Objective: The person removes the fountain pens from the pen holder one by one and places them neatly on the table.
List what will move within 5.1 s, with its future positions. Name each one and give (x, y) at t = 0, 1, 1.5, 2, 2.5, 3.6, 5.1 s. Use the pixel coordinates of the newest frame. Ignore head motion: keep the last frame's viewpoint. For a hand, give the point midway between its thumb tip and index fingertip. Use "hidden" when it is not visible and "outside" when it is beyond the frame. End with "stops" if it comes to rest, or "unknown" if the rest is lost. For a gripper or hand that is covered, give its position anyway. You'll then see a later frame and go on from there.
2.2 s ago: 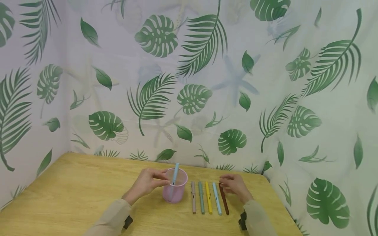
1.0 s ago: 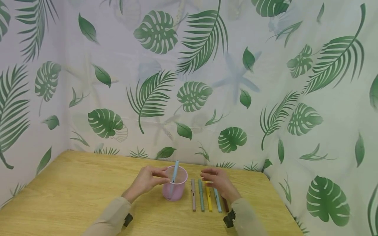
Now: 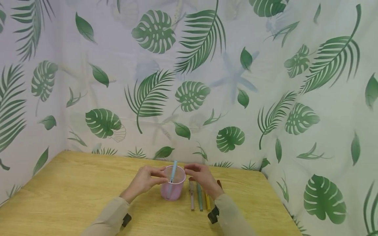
light blue fountain pen: (172, 178) (172, 178) (172, 178) (173, 178) (173, 178) (180, 170) (189, 167)
right hand: (190, 164) (184, 159) (182, 158) (183, 160) (183, 160) (191, 151) (201, 150)

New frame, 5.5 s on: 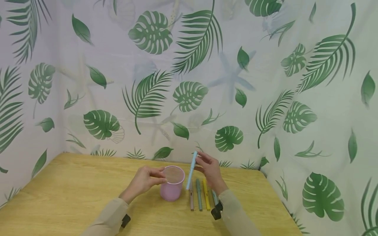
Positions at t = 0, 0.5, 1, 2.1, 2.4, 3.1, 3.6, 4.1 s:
light blue fountain pen: (191, 170) (198, 175) (203, 179) (218, 183) (221, 186) (226, 190) (229, 192) (230, 194)
right hand: (202, 152) (205, 155) (209, 158) (221, 163) (222, 166) (226, 170) (229, 173) (230, 176)

